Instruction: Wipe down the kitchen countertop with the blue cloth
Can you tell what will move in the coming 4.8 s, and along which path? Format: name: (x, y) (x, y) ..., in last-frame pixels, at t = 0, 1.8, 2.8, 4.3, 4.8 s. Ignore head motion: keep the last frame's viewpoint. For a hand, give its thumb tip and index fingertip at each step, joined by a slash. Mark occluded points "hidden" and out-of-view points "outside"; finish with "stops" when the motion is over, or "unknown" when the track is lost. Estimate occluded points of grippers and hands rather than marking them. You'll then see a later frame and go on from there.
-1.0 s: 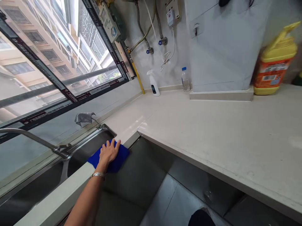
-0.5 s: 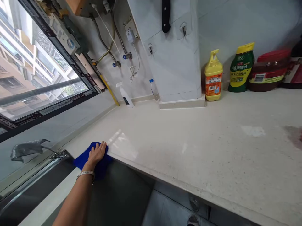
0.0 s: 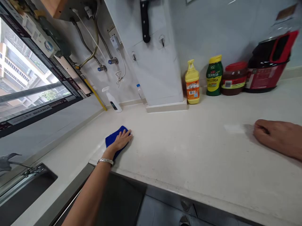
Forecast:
blue cloth: (117, 141) (162, 148) (232, 140) (227, 146) (227, 146)
left hand: (131, 135)/(129, 131) (138, 130)/(139, 127) (248, 141)/(246, 133) (138, 145)/(141, 146) (138, 146)/(141, 147)
right hand: (254, 131)/(259, 135) (256, 127)/(252, 130) (246, 124)/(235, 123) (226, 126)/(222, 129) (224, 129)/(223, 130)

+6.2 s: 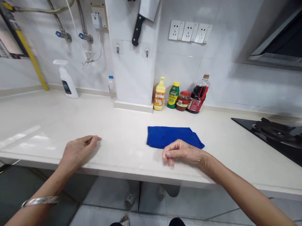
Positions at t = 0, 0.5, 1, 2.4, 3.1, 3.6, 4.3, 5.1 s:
blue cloth: (174, 137) (174, 137) (174, 137) (174, 138) (222, 163) (147, 154) (178, 124) (197, 153)
right hand: (167, 157)/(164, 162) (165, 172)/(161, 176) (167, 188)/(165, 189) (167, 140)/(165, 131) (213, 162)/(210, 150) (143, 157)/(144, 142) (171, 123)/(172, 119) (189, 155)/(189, 144)

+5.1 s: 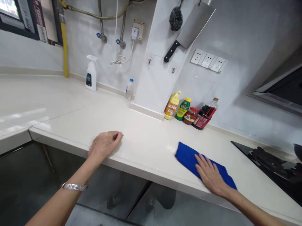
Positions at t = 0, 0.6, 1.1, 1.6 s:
blue cloth: (204, 165) (136, 130) (155, 129) (169, 149)
left hand: (121, 134)/(120, 140) (118, 132)/(120, 137) (53, 160)/(59, 159) unknown
right hand: (196, 166)/(194, 156) (129, 131)/(129, 124) (147, 127)/(148, 123) (159, 148)/(160, 140)

